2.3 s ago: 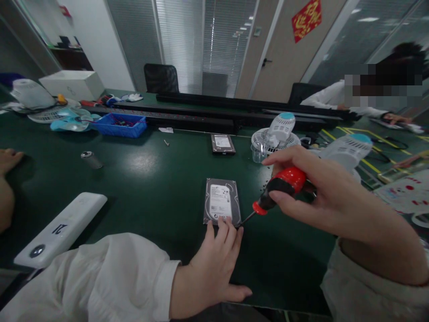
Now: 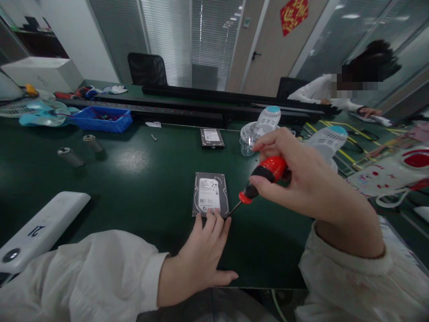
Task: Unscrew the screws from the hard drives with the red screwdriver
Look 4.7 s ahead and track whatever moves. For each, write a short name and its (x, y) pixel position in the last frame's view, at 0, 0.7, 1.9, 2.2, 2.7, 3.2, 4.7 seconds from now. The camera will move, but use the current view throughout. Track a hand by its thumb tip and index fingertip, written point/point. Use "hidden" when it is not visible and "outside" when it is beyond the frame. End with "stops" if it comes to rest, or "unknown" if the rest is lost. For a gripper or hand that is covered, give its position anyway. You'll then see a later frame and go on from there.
right hand: (251, 176)/(252, 154) (247, 181)/(243, 159) (238, 175)/(246, 170) (260, 179)/(242, 165) (259, 182)/(243, 161) (251, 181)/(252, 153) (253, 186)/(240, 166)

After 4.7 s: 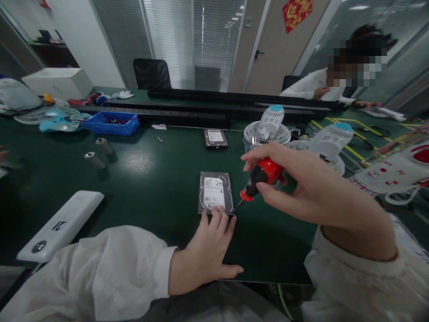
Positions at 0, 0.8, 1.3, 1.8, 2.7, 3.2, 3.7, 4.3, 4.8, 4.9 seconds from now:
right hand: (256, 183)/(243, 164) (252, 171)/(232, 152) (245, 171)/(246, 153) (243, 174)/(237, 163) (249, 179)/(234, 163) (251, 175)/(244, 157) (246, 177)/(239, 166) (249, 181)/(241, 161) (248, 177)/(249, 164) (249, 176)/(252, 163)

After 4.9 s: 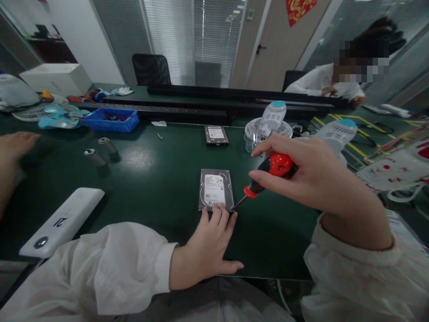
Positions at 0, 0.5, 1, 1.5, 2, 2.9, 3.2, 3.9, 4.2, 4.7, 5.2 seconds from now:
red and black screwdriver: (259, 181) (285, 159) (254, 201) (253, 207) (252, 207) (252, 207) (252, 207) (252, 207) (252, 207) (252, 207) (254, 213)
small dark screw: hidden (233, 211) (233, 211) (233, 211) (232, 210) (233, 211) (233, 211) (264, 180) (261, 179) hidden hidden
left hand: (244, 265)/(234, 213) (244, 265)/(234, 212) (244, 264)/(235, 213) (243, 264)/(229, 220) (243, 264)/(229, 219) (243, 265)/(230, 218) (243, 265)/(230, 218) (243, 265)/(229, 219) (243, 265)/(228, 219) (242, 263)/(229, 219) (220, 236)/(213, 231)
right hand: (250, 173)/(253, 160) (277, 164)/(286, 149) (258, 213)/(259, 203) (252, 212)/(252, 203) (235, 208)/(233, 211) (236, 211)/(235, 212) (236, 212)/(235, 212) (264, 183)/(264, 184) (262, 180)/(263, 183) (255, 199)/(267, 194) (251, 218)/(262, 206)

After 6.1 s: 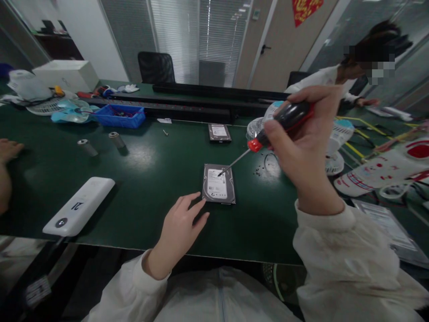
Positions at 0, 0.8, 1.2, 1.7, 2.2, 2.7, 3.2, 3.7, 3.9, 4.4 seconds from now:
red and black screwdriver: (266, 135) (219, 157) (216, 157) (213, 157) (212, 154) (216, 158) (219, 158) stops
right hand: (267, 122)/(279, 106) (219, 161)/(221, 150) (216, 163)/(217, 152) (205, 163)/(208, 136) (222, 148)/(205, 136) (210, 149)/(204, 137) (213, 158)/(209, 143) (215, 154)/(207, 144) (206, 149)/(212, 144) (209, 146)/(214, 144)

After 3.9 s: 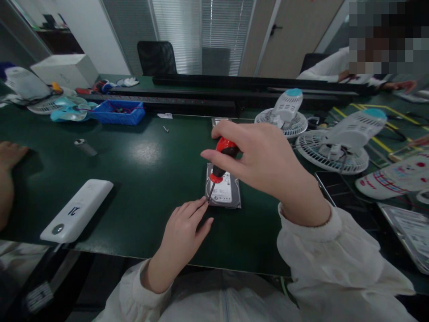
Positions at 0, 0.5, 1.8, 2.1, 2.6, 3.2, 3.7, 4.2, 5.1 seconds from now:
right hand: (205, 152)/(213, 144) (208, 148)/(215, 145) (208, 161)/(201, 137) (219, 158)/(208, 143) (219, 156)/(198, 129) (225, 155)/(205, 139) (214, 160)/(207, 140) (213, 153)/(213, 143) (217, 154)/(220, 147)

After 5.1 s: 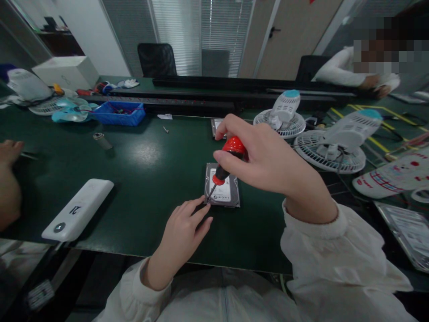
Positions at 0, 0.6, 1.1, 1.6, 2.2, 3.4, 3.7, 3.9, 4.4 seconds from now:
right hand: (215, 153)/(218, 146) (214, 153)/(214, 152) (202, 159)/(210, 142) (205, 165)/(214, 152) (213, 156)/(216, 144) (221, 161)/(218, 146) (216, 158)/(219, 141) (214, 168)/(208, 145) (213, 165)/(210, 149)

